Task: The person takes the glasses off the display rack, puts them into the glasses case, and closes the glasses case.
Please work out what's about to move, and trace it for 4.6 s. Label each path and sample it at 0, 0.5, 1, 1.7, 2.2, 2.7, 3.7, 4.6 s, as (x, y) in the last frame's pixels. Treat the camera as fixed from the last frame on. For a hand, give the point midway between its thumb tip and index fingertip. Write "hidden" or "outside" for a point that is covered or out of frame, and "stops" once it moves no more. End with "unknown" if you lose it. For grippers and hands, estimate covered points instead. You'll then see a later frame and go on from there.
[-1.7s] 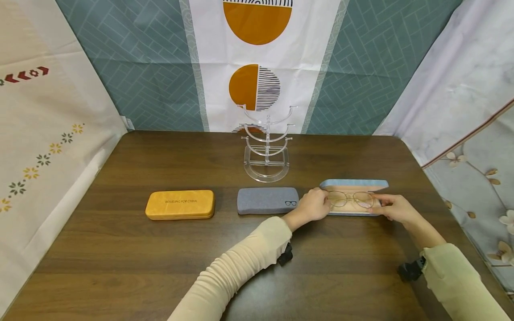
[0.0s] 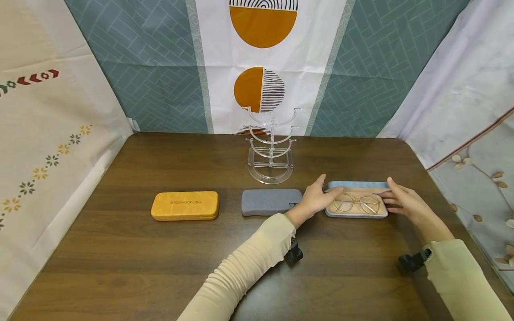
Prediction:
left hand: (332, 180) (336, 183) (339, 184) (339, 187) (340, 190) (340, 194) (339, 201) (336, 190)
right hand: (386, 185) (383, 185) (382, 184) (380, 185) (380, 189) (380, 192) (378, 199) (387, 193)

